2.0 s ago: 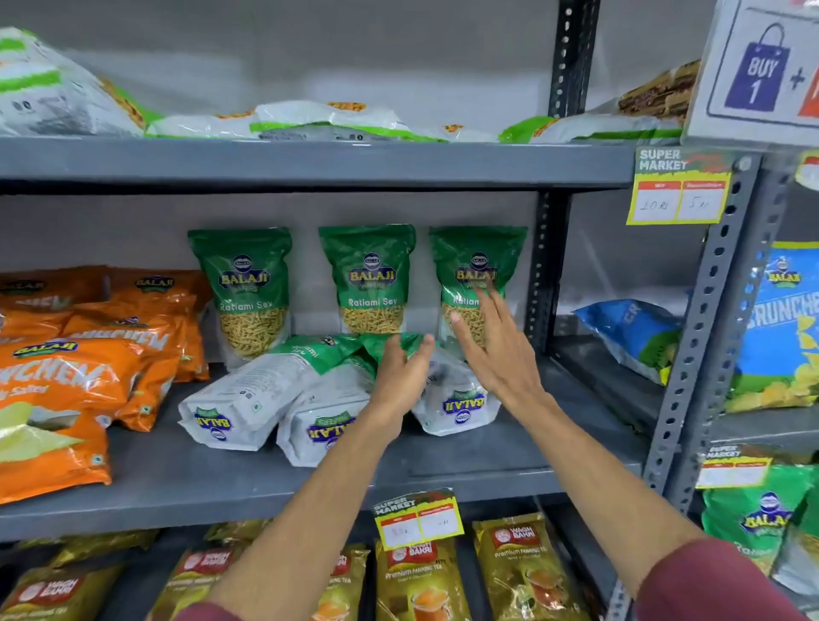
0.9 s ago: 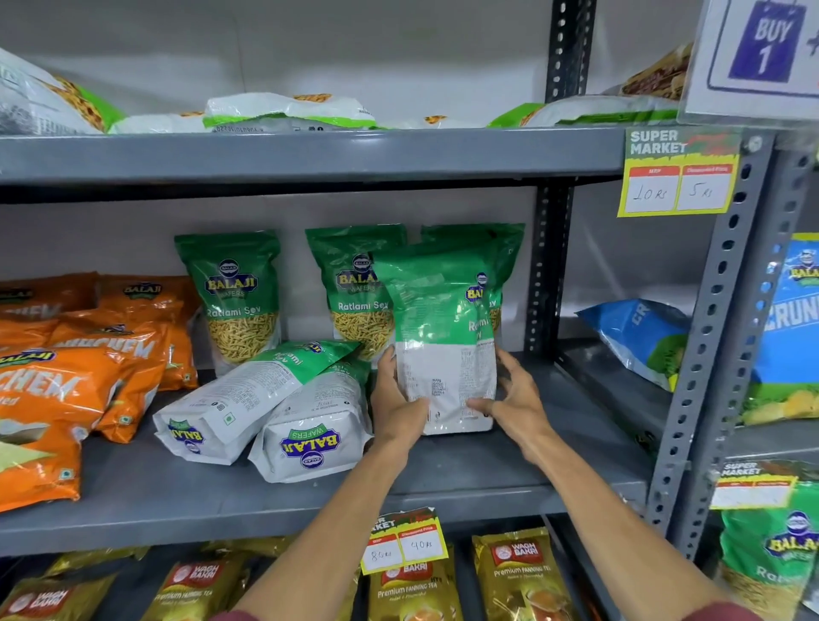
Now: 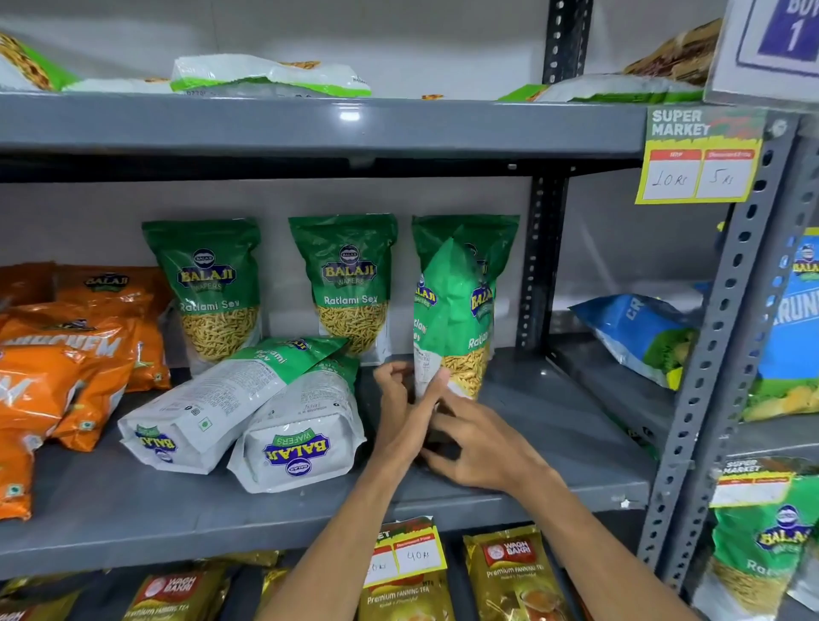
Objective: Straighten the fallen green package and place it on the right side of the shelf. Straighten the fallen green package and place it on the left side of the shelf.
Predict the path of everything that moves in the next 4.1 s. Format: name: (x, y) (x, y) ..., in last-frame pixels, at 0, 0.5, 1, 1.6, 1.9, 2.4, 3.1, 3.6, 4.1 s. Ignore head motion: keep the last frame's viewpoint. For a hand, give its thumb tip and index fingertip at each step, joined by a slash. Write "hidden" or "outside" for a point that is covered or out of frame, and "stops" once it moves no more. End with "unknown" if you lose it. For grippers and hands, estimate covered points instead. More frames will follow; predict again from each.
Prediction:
green Balaji Ratlami Sev pouch: (450, 327) (456, 327) (462, 324) (494, 341) stops
green Balaji Ratlami Sev pouch: (220, 403) (220, 403) (220, 403) (220, 403) (220, 403) (220, 403) (222, 384) (174, 340) (154, 342)
left hand: (444, 373)/(417, 368) (411, 368)/(416, 369) (421, 371)/(424, 367) (445, 418)/(435, 392) (416, 405)/(413, 379) (166, 367)/(180, 357) (162, 402)/(160, 377) (144, 425)/(103, 374) (115, 404)/(111, 385)
right hand: (422, 445)/(416, 410) (509, 355)/(518, 346) (476, 372)/(491, 360) (513, 397)/(528, 382) (479, 403)/(513, 364) (247, 366)/(266, 365) (190, 409)/(240, 347) (159, 435)/(196, 365) (116, 461)/(180, 370)

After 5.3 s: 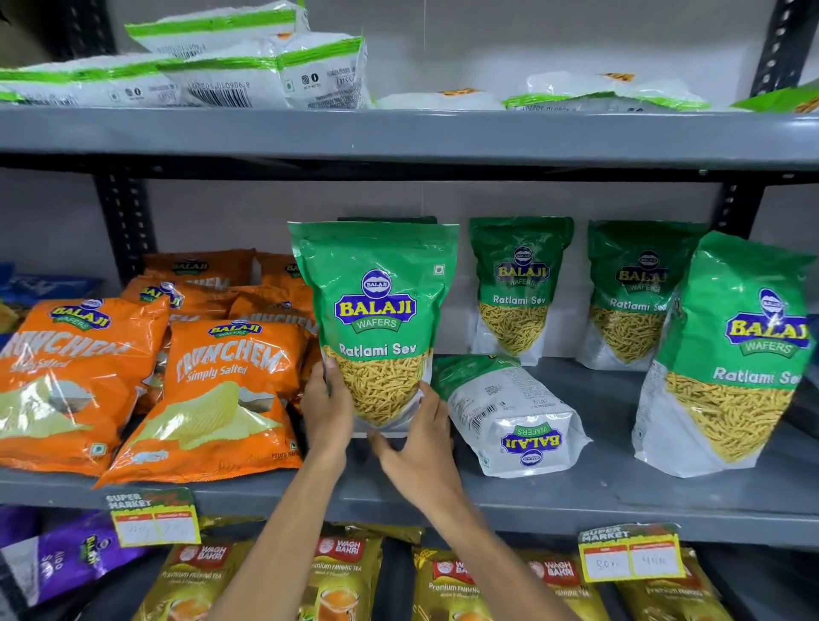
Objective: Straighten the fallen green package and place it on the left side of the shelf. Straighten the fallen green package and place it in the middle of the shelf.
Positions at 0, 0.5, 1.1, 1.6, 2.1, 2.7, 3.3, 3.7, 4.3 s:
green Balaji Ratlami Sev pouch: (508, 414) (508, 414) (515, 413) (524, 349) (532, 336) (532, 338) (516, 330) (516, 328) (534, 342)
left hand: (330, 359)/(343, 355) (331, 370)/(318, 348) (488, 408)/(483, 398) (495, 403)/(467, 349) (490, 396)/(475, 372) (532, 375)/(495, 357) (485, 378)/(476, 364) (468, 371)/(461, 350) (483, 397)/(478, 394)
right hand: (367, 437)/(416, 382) (405, 420)/(446, 353) (536, 392)/(531, 408) (537, 397)/(543, 371) (528, 403)/(557, 371) (509, 438)/(505, 387) (526, 388)/(545, 355) (525, 388)/(554, 371) (546, 407)/(561, 389)

